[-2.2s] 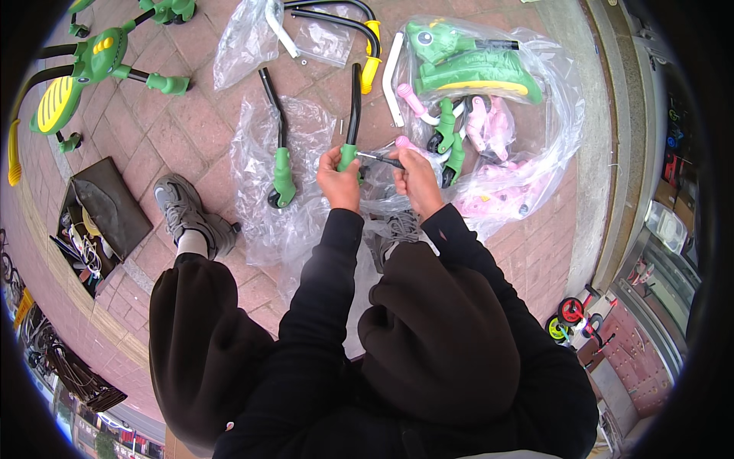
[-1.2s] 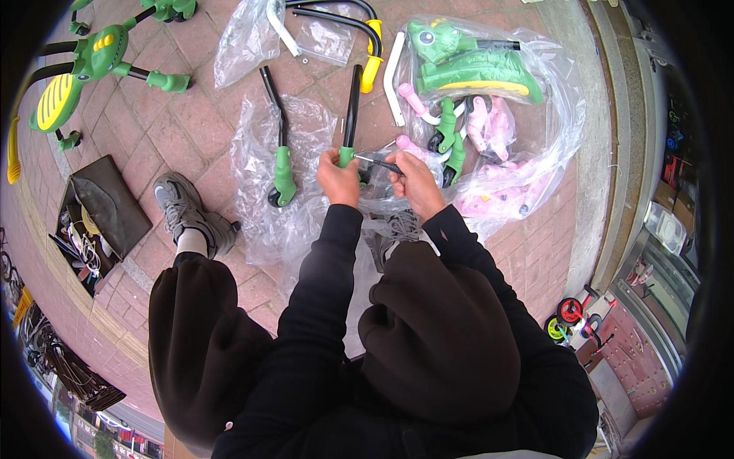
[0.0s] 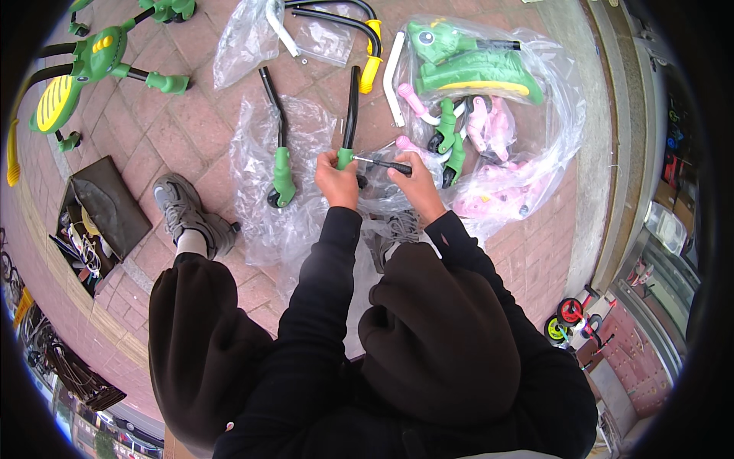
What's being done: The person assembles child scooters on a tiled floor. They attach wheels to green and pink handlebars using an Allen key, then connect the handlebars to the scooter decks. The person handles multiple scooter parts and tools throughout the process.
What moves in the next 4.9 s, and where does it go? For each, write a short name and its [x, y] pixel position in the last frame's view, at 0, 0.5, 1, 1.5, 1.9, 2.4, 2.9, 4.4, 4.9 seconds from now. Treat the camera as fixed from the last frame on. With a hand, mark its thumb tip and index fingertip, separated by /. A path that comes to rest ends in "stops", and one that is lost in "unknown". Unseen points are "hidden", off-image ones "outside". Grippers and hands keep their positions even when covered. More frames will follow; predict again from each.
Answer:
green wheel leg with black tube: [347, 142] [348, 142] [347, 143] [349, 125] [351, 126] [354, 127] [355, 127] [358, 132] [362, 131]
left hand: [354, 161]/[338, 155] [353, 162]/[338, 155] [353, 163]/[339, 155] [351, 144]/[338, 133] [352, 147]/[339, 136] [354, 149]/[341, 139] [358, 152]/[344, 138] stops
right hand: [393, 165]/[397, 166] [390, 168]/[392, 180] [391, 168]/[395, 170] [395, 164]/[398, 161] [389, 161]/[389, 158] [385, 161]/[393, 162] [380, 162]/[390, 167] stops

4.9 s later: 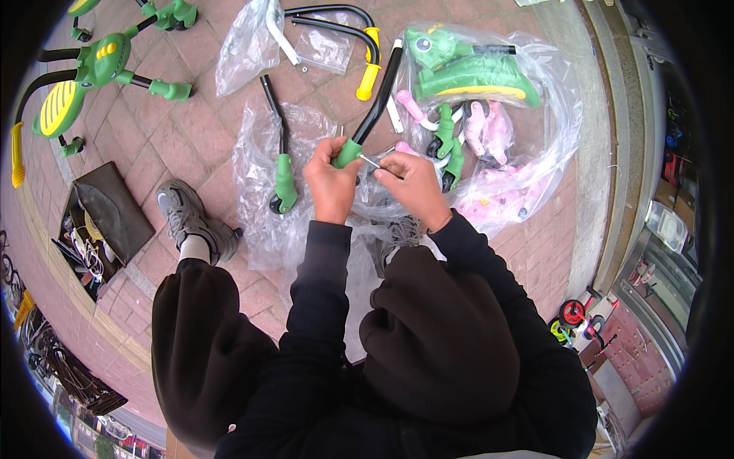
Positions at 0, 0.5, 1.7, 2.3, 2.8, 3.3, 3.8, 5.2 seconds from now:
green wheel leg with black tube: [359, 135] [365, 140] [363, 144] [290, 144] [275, 141] stops
black-handled screwdriver: [376, 165] [388, 178] [382, 176] [445, 143] [451, 128] [381, 153] [407, 135] [447, 170]
green wheel housing: [443, 132] [443, 132] [443, 132] [443, 132] [448, 123] [351, 172] [331, 174] [381, 170]
left hand: [359, 159]/[347, 142] [361, 163]/[351, 145] [358, 167]/[348, 152] [297, 160]/[286, 149] [314, 154]/[301, 139] [320, 150]/[352, 146] [293, 156]/[330, 160] [343, 145]/[353, 149]
right hand: [379, 167]/[384, 167] [381, 168]/[378, 175] [380, 172]/[381, 184] [434, 142]/[435, 149] [434, 133]/[449, 131] [366, 158]/[370, 148] [396, 136]/[402, 141] [441, 175]/[446, 165]

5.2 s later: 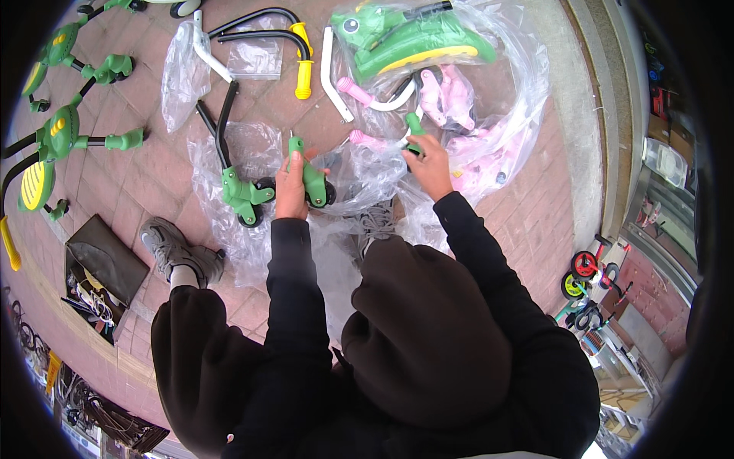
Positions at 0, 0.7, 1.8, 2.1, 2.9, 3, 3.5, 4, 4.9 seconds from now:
black-handled screwdriver: [412, 148] [422, 130] [334, 217] [350, 196] [426, 150] [449, 164] [460, 166] [447, 154] [341, 249]
green wheel housing: [311, 176] [223, 203] [190, 123] [152, 157] [301, 248] [297, 256] [273, 270] [341, 281] [259, 219]
empty clear plastic bag: [335, 255] [335, 255] [306, 235] [311, 230] [317, 246] [317, 246] [317, 246] [343, 281] [313, 297]
left hand: [292, 150]/[307, 149] [197, 187]/[229, 184] [168, 115]/[186, 95] [130, 156]/[139, 120] [276, 219]/[289, 209] [272, 227]/[284, 217] [256, 235]/[251, 227] [341, 271]/[339, 254] [244, 180]/[256, 168]
right hand: [405, 154]/[410, 142] [407, 131]/[405, 132] [325, 230]/[326, 227] [340, 204]/[340, 201] [419, 163]/[415, 154] [452, 169]/[448, 159] [451, 172]/[447, 167] [433, 160]/[427, 155] [339, 265]/[338, 254]

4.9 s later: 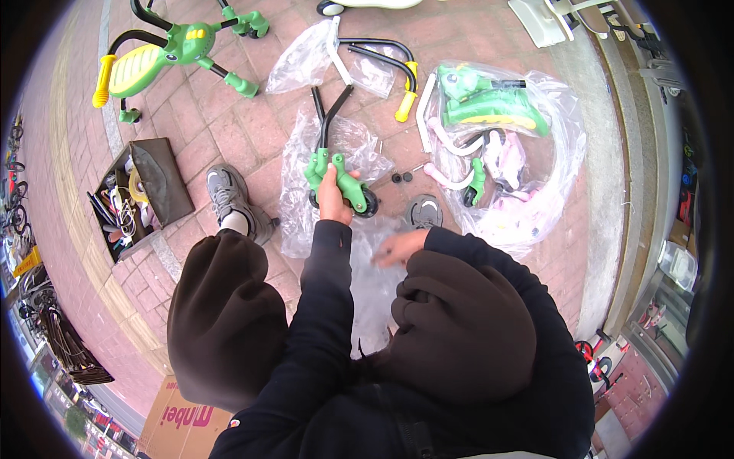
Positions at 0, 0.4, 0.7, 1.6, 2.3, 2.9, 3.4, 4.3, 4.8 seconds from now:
black-handled screwdriver: [387, 255] [425, 194] [437, 187] [513, 171] [512, 205] [479, 176] [429, 191] [495, 170] [522, 162]
green wheel housing: [351, 188] [381, 199] [382, 197] [357, 196] stops
empty clear plastic bag: [369, 270] [362, 226] stops
bag of pink wheel housings: [503, 158] [503, 158] [503, 158] [502, 156] [501, 191] [447, 177] [412, 164] [435, 184] [456, 184]
left hand: [331, 164]/[342, 161] [373, 180]/[370, 180] [366, 175]/[372, 178] [369, 182]/[362, 170] [480, 210]/[489, 185] [431, 177]/[434, 186] [428, 168]/[414, 186] [443, 173]/[455, 185] [431, 160]/[436, 174]
right hand: [382, 266]/[381, 261] [415, 199]/[412, 199] [429, 189]/[427, 189] [504, 169]/[516, 158] [499, 199]/[504, 207] [466, 165]/[468, 162] [413, 196]/[419, 181] [461, 165]/[465, 171] [497, 157]/[507, 169]

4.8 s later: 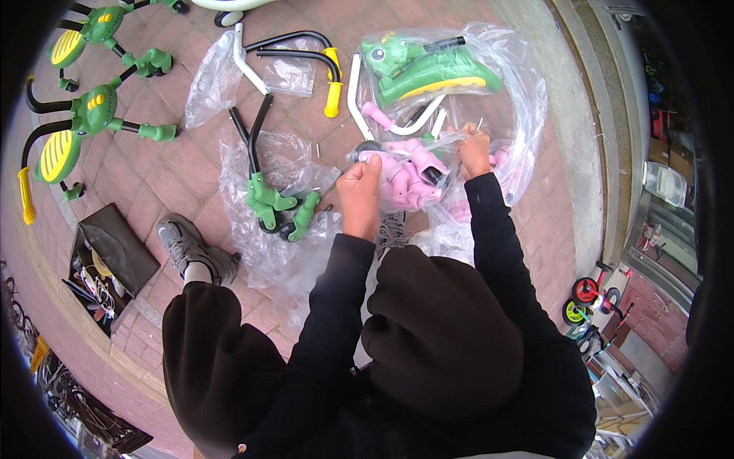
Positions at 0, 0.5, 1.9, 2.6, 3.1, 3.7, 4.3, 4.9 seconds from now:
black-handled screwdriver: [478, 126] [440, 175] [400, 130] [427, 142] [449, 152] [409, 162] [351, 177] [358, 183]
bag of pink wheel housings: [406, 174] [409, 148] [416, 157] [410, 145] [415, 154] stops
pink wheel housing: hidden hidden hidden hidden [443, 155] [466, 168] [346, 195] [346, 192]
bent white metal tube: [352, 100] [352, 100] [352, 100] [352, 100] [352, 101] [350, 113] [243, 142] [262, 135]
left hand: [371, 157]/[380, 170] [376, 150]/[377, 149] [391, 193]/[386, 183] [366, 167]/[363, 158] [365, 129]/[355, 131] [354, 142]/[356, 138] [287, 162]/[286, 141] [315, 162]/[302, 151]
right hand: [449, 127]/[463, 138] [443, 145]/[440, 150] [414, 143]/[405, 131] [405, 146]/[401, 140] [438, 158]/[436, 141] [483, 146]/[465, 145] [338, 196]/[339, 193] [336, 199]/[335, 185]

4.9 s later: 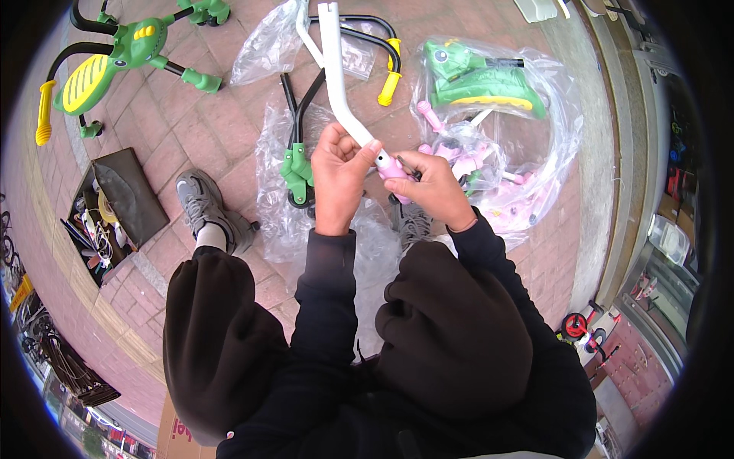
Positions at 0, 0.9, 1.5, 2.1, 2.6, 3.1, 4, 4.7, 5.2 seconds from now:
black-handled screwdriver: [411, 173] [417, 184] [418, 186] [414, 176] [444, 142] [442, 143] [437, 144] [437, 174] [454, 169]
pink wheel housing: [397, 179] [388, 172] [390, 173] [389, 171] [354, 180] [357, 181] [384, 172] [409, 147] [437, 135]
bent white metal tube: [338, 101] [317, 106] [319, 110] [343, 100] [330, 110] [329, 110] [354, 101] [338, 180] [371, 185]
left hand: [376, 143]/[363, 129] [354, 131]/[349, 118] [353, 134]/[344, 120] [367, 136]/[373, 129] [341, 153]/[345, 142] [334, 152]/[345, 140] [374, 155]/[375, 137] [360, 163]/[376, 163] [436, 194]/[437, 186]
right hand: [387, 184]/[387, 170] [390, 198]/[389, 163] [391, 200]/[393, 163] [388, 190]/[386, 163] [424, 146]/[422, 143] [406, 161]/[404, 159] [410, 150]/[404, 143] [438, 152]/[429, 147] [463, 135]/[453, 129]

